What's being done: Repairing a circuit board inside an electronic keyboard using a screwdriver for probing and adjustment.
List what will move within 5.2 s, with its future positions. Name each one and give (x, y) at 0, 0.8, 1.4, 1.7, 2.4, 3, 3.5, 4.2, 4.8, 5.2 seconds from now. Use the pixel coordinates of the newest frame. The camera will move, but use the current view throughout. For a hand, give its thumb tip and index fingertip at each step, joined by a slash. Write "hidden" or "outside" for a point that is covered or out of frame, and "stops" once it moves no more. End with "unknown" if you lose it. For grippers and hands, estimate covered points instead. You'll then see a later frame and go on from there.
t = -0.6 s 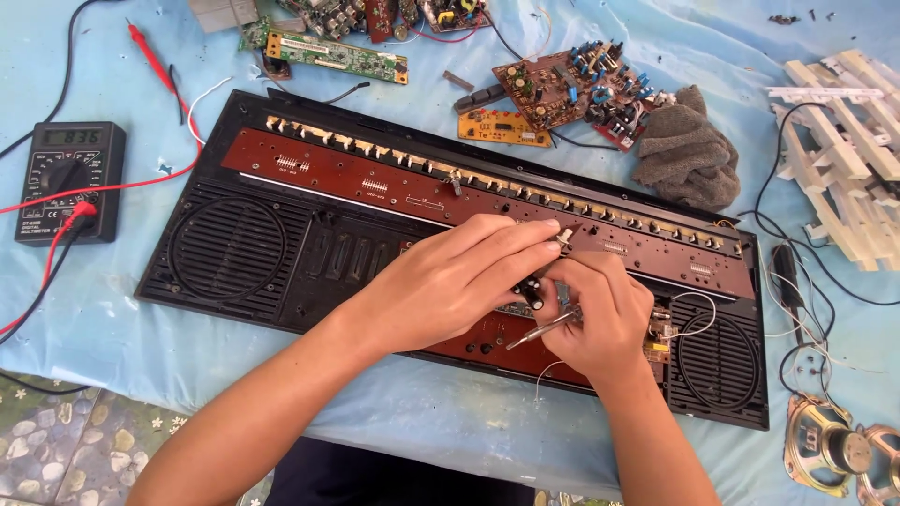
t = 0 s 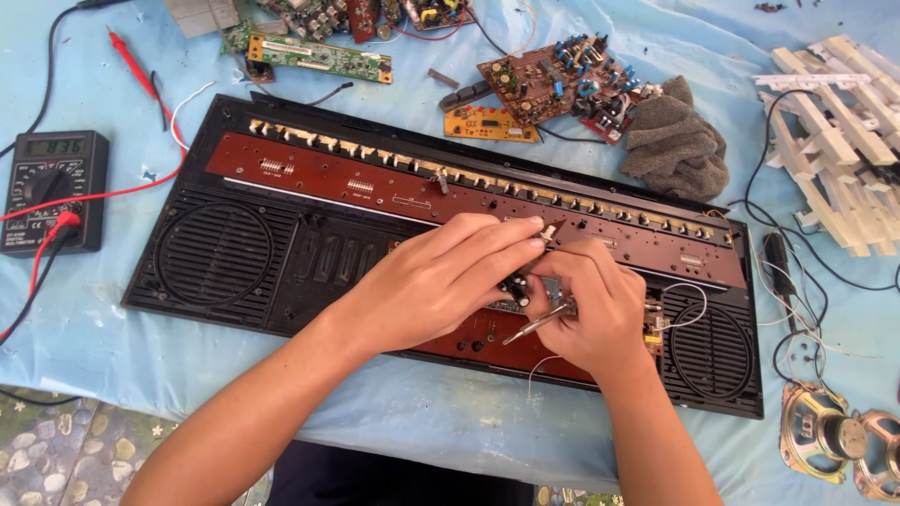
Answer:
small brown circuit board with capacitors: (523, 275) (521, 271) (526, 279) (522, 277) (526, 274) (522, 269) (520, 267) (509, 260) (510, 255) (515, 265)
slim metal screwdriver: (539, 323) (544, 342) (518, 330) (517, 334) (537, 341) (540, 341) (543, 342) (541, 348) (546, 344) (533, 336)
left hand: (509, 278)/(533, 243) (512, 275)/(533, 238) (513, 278)/(540, 241) (502, 265)/(533, 240) (517, 285)/(536, 239) (520, 287)/(534, 235) (522, 298)/(536, 237) (519, 299)/(529, 227) (509, 289)/(519, 223) (505, 271)/(523, 229)

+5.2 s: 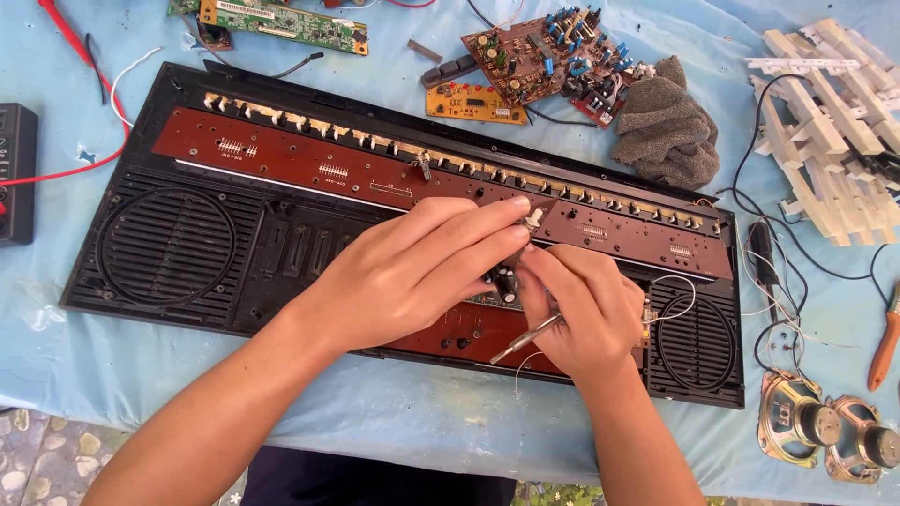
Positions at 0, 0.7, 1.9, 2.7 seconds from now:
left hand: (498, 272)/(519, 227) (496, 277)/(521, 225) (496, 279)/(530, 237) (490, 283)/(531, 246)

